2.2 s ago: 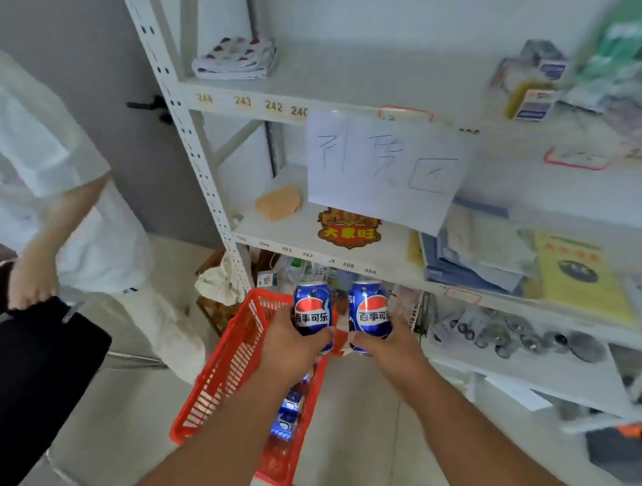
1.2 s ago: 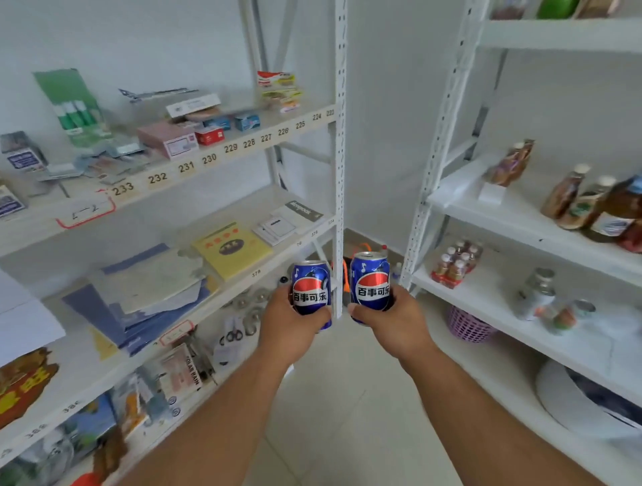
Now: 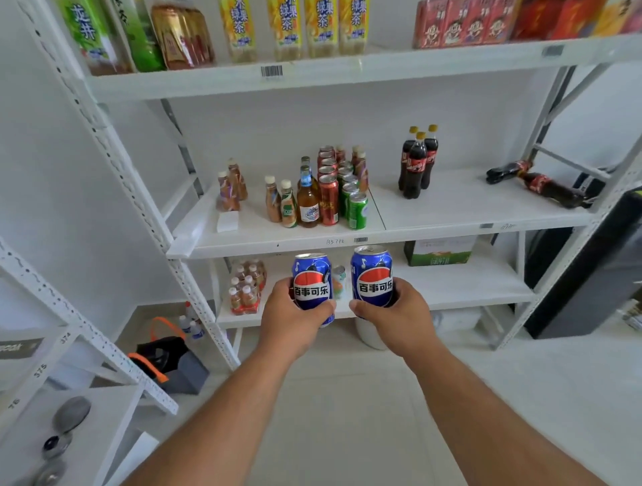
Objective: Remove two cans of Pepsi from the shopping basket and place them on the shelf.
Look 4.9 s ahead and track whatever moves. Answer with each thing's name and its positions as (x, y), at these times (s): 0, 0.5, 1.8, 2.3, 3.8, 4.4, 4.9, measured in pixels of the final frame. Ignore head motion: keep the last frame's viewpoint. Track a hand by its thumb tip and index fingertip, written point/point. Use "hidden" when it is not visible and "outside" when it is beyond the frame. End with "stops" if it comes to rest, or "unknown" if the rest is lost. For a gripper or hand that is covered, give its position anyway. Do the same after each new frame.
blue Pepsi can: (313, 285) (359, 246) (482, 188) (468, 178) (475, 175) (470, 181) (468, 183)
blue Pepsi can: (372, 279) (413, 244) (531, 189) (512, 174) (505, 170) (497, 175) (493, 177)
left hand: (333, 303)/(309, 281) (377, 261)/(353, 241) (494, 203)/(473, 188) (480, 190)/(461, 178) (485, 186)/(467, 176) (479, 192)/(461, 181) (476, 198)/(460, 186)
right hand: (352, 304)/(372, 284) (392, 267)/(414, 254) (510, 208)/(521, 200) (494, 192)/(506, 184) (492, 185)/(501, 180) (485, 190)/(493, 182) (484, 195)/(491, 184)

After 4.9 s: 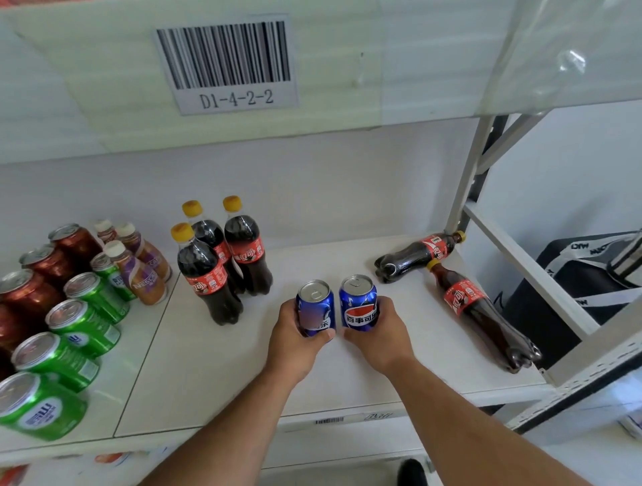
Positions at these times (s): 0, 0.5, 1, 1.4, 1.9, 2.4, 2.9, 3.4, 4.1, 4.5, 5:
blue Pepsi can: (315, 309) (317, 312) (318, 312) (318, 305) (316, 281) (313, 267) (312, 270) (312, 270) hidden hidden hidden
blue Pepsi can: (358, 304) (358, 306) (358, 309) (356, 303) (350, 278) (345, 263) (344, 267) (344, 267) hidden hidden hidden
left hand: (333, 335)/(309, 305) (340, 335)/(310, 303) (319, 345)/(311, 313) (323, 333)/(308, 308) (321, 305)/(306, 283) (318, 293)/(306, 271) (302, 318)/(279, 288) (216, 401)/(179, 368) unknown
right hand: (345, 333)/(365, 305) (339, 332)/(363, 303) (365, 341)/(373, 311) (359, 329)/(368, 305) (354, 303)/(360, 286) (350, 288)/(353, 278) (330, 313)/(349, 299) (234, 376)/(248, 331) unknown

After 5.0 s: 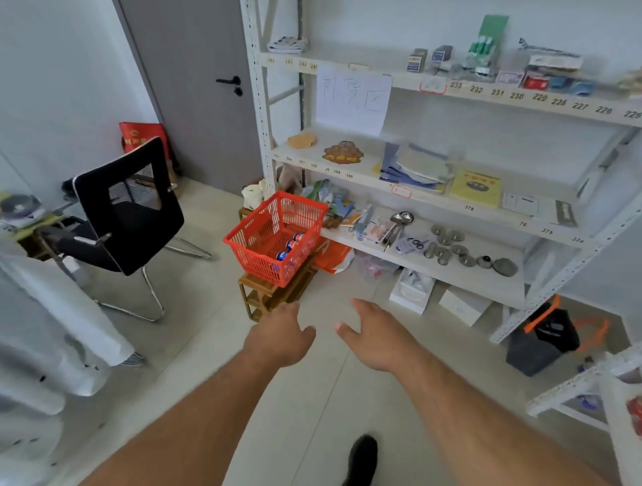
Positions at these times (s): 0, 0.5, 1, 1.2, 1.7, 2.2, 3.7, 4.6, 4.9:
blue Pepsi can: (292, 245) (292, 245) (292, 245) (292, 245) (292, 245) (292, 245) (295, 249) (283, 167) (303, 151)
blue Pepsi can: (299, 238) (299, 238) (299, 238) (299, 238) (299, 238) (299, 238) (304, 245) (304, 166) (330, 154)
left hand: (316, 326)/(298, 306) (322, 260)/(309, 255) (292, 226)/(288, 231) (278, 215)/(275, 219) (272, 205)/(268, 211) (281, 203)/(279, 209) (303, 243)/(295, 253) (293, 168)/(283, 169) (309, 158)/(302, 150)
right hand: (338, 320)/(355, 297) (344, 245)/(354, 234) (313, 215)/(321, 209) (299, 204)/(307, 198) (290, 193)/(293, 192) (298, 192)/(300, 194) (308, 248)/(307, 247) (295, 165)/(302, 170) (320, 158)/(329, 155)

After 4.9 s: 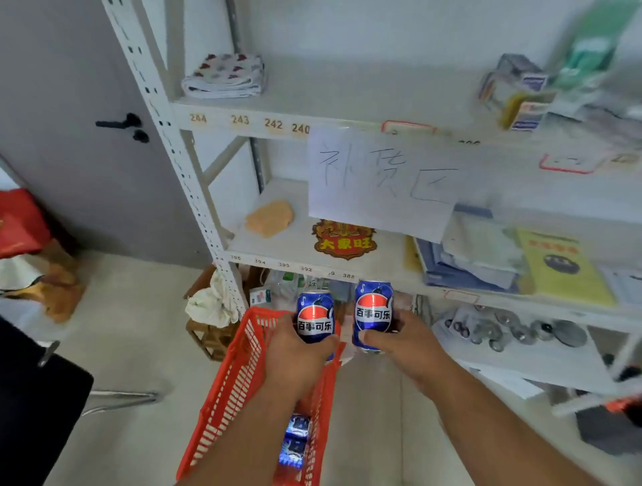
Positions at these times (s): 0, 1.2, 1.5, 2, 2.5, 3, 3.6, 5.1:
blue Pepsi can: (315, 320) outside hidden hidden hidden hidden hidden hidden
blue Pepsi can: (372, 315) outside hidden hidden hidden hidden hidden hidden
left hand: (336, 341)/(312, 319) outside unknown
right hand: (361, 341)/(369, 315) outside unknown

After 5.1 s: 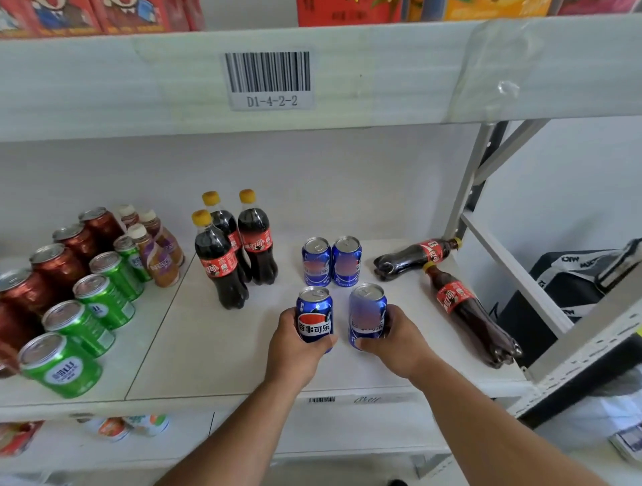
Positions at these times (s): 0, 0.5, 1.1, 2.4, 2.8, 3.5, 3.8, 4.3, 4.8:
blue Pepsi can: (315, 316) (319, 302) (319, 306) (317, 282) (315, 285) (315, 285) (315, 285) hidden hidden
blue Pepsi can: (367, 316) (355, 302) (355, 303) (351, 283) (347, 288) (347, 288) (347, 288) hidden hidden
left hand: (335, 336)/(307, 312) (336, 324)/(310, 295) (326, 333)/(313, 304) (326, 307)/(310, 285) (312, 320)/(285, 294) (166, 452)/(123, 415) outside unknown
right hand: (356, 345)/(371, 314) (346, 332)/(359, 297) (349, 327)/(366, 310) (348, 301)/(361, 293) (349, 316)/(369, 299) (183, 433)/(201, 370) outside unknown

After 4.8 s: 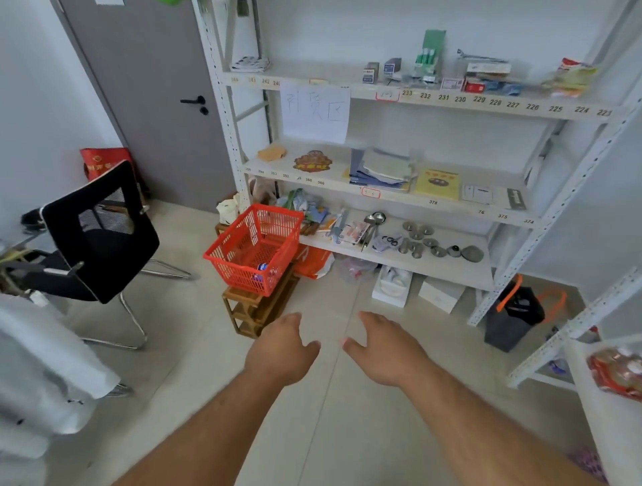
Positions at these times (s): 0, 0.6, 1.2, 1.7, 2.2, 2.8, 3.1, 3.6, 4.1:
blue Pepsi can: (258, 277) (258, 277) (258, 277) (258, 277) (258, 277) (259, 273) (260, 278) (263, 289) (263, 284)
left hand: (320, 336)/(299, 306) (325, 264)/(305, 258) (269, 231)/(264, 233) (261, 218)/(260, 218) (265, 238)/(260, 241) (267, 265)/(267, 265) (268, 268)/(267, 272) (269, 279)/(259, 289) (270, 274)/(263, 281)
right hand: (343, 334)/(361, 308) (341, 254)/(350, 243) (282, 221)/(291, 215) (274, 207)/(277, 208) (271, 226)/(273, 228) (274, 257)/(274, 259) (273, 263)/(272, 267) (270, 275)/(273, 274) (269, 276)/(271, 275)

